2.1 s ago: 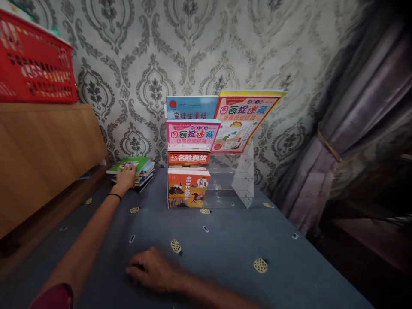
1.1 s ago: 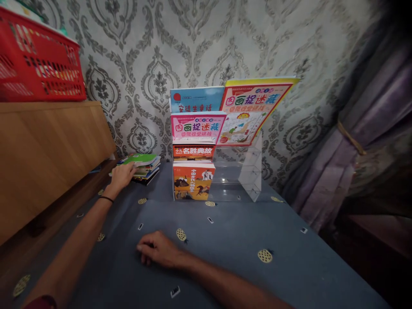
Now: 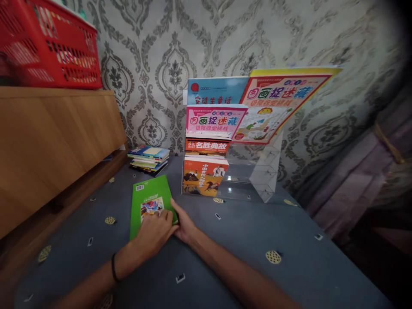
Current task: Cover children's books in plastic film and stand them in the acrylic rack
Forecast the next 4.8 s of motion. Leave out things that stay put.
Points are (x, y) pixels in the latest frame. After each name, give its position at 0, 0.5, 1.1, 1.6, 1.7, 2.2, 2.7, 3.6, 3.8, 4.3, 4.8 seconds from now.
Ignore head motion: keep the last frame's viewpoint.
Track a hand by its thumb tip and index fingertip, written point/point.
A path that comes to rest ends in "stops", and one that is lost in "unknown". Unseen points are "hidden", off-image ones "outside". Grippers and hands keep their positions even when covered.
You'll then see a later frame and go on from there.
green Journey to the West children's book: (152, 205) (158, 225) (191, 230) (191, 229) (190, 228) (191, 228) (187, 230) stops
left hand: (169, 219)/(167, 217) (165, 217)/(169, 206) (191, 222)/(194, 209) (177, 211)/(186, 205) (178, 212)/(186, 206) (185, 211)/(187, 204) (190, 222)/(190, 206) (168, 213)/(170, 202) stops
right hand: (169, 196)/(157, 206) (171, 222)/(171, 223) (204, 219)/(202, 216) (183, 233)/(181, 208) (182, 231)/(182, 207) (201, 229)/(209, 209) (202, 228)/(208, 208) (166, 234)/(169, 212) (177, 223)/(184, 205) (197, 226)/(205, 210) (197, 245)/(204, 221)

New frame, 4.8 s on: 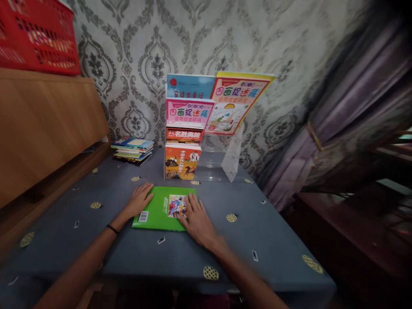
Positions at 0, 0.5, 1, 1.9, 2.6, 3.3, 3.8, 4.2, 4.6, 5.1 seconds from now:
green Journey to the West children's book: (169, 207) (168, 206) (169, 208) (172, 209) (172, 207) (170, 207) (170, 208) (170, 207) (169, 211) (175, 199)
left hand: (152, 193)/(154, 186) (153, 192)/(155, 185) (154, 191)/(156, 186) (157, 182)/(152, 188) (152, 186)/(153, 189) (177, 241)/(180, 212) (178, 234)/(181, 213) (173, 229)/(177, 218) (169, 217)/(169, 218) (151, 183)/(156, 193)
right hand: (177, 214)/(183, 198) (173, 234)/(182, 202) (167, 234)/(173, 204) (147, 242)/(137, 232) (157, 210)/(154, 199) (179, 193)/(179, 186) (180, 194)/(177, 187) (180, 200)/(177, 192) (207, 195)/(192, 205) (183, 212)/(179, 208)

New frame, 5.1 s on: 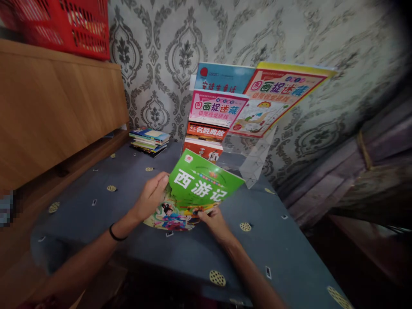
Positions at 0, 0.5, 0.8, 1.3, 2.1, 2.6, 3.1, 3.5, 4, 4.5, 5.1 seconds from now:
green Journey to the West children's book: (190, 196) (180, 207) (184, 216) (182, 221) (182, 213) (183, 209) (183, 210) (182, 214) (183, 219) (184, 217) (186, 222)
left hand: (169, 176)/(171, 187) (165, 188)/(161, 193) (161, 198)/(161, 194) (165, 200)/(171, 189) (166, 199)/(171, 190) (172, 207)/(174, 195) (165, 201)/(165, 191) (168, 207)/(167, 203) (172, 210)/(169, 201) (166, 206)/(165, 200) (168, 184)/(174, 181)
right hand: (196, 211)/(190, 205) (193, 203)/(189, 199) (197, 214)/(199, 212) (161, 197)/(166, 184) (186, 229)/(192, 207) unknown

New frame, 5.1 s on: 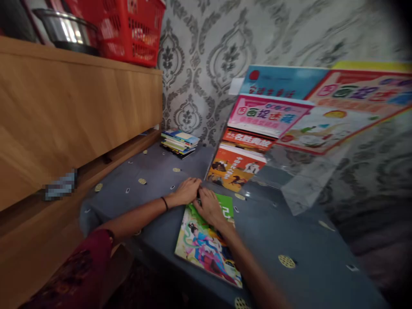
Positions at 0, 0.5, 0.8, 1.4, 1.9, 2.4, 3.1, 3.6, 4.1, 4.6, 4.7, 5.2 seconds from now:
green Journey to the West children's book: (209, 233) (211, 231) (209, 233) (204, 230) (204, 225) (205, 225) (203, 228) (203, 228) (205, 226) (207, 227) (208, 227) (212, 226)
left hand: (194, 188)/(200, 187) (195, 186)/(199, 186) (197, 186)/(202, 186) (203, 192)/(209, 191) (218, 198)/(226, 197) (224, 201)/(233, 199) (212, 193)/(213, 186) (214, 197)/(220, 195) (229, 210)/(237, 209) (227, 224)/(237, 225) (226, 228)/(238, 230) (225, 267)/(242, 270)
right hand: (194, 199)/(194, 189) (215, 208)/(218, 196) (220, 212)/(223, 200) (229, 209)/(226, 198) (248, 200)/(239, 193) (246, 198)/(239, 193) (222, 212)/(220, 200) (236, 205)/(228, 195) (241, 200)/(231, 193) (239, 202)/(231, 195) stops

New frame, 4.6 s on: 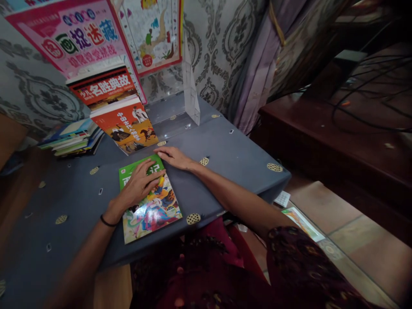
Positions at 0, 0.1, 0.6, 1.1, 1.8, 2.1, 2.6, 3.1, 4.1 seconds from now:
green Journey to the West children's book: (147, 195) (148, 195) (146, 193) (145, 192) (141, 195) (141, 194) (144, 196) (146, 197) (135, 174)
left hand: (157, 179)/(165, 171) (158, 182)/(167, 175) (168, 211)/(179, 201) (170, 225)/(181, 212) (124, 210)/(131, 196) (128, 210)/(132, 195) (133, 195)/(132, 186) (118, 188)/(119, 185) (101, 177)/(107, 161)
right hand: (157, 153)/(151, 152) (157, 153)/(151, 152) (157, 156)/(151, 153) (157, 160)/(152, 154) (139, 214)/(128, 205) (136, 228)/(126, 212) (154, 218)/(147, 199) (155, 218)/(148, 199) (160, 163)/(161, 155)

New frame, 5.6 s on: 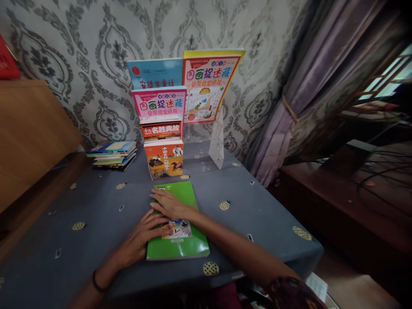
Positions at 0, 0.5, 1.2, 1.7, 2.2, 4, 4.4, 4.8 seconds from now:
green Journey to the West children's book: (176, 217) (174, 218) (172, 216) (173, 214) (167, 186) (172, 185) stops
left hand: (160, 239)/(174, 232) (159, 239)/(173, 231) (159, 240)/(172, 232) (159, 235)/(168, 224) (156, 190)/(157, 183) unknown
right hand: (151, 205)/(148, 197) (175, 194)/(177, 182) (177, 236)/(177, 215) (197, 242)/(187, 220) (185, 188)/(184, 184) (193, 184)/(191, 181) stops

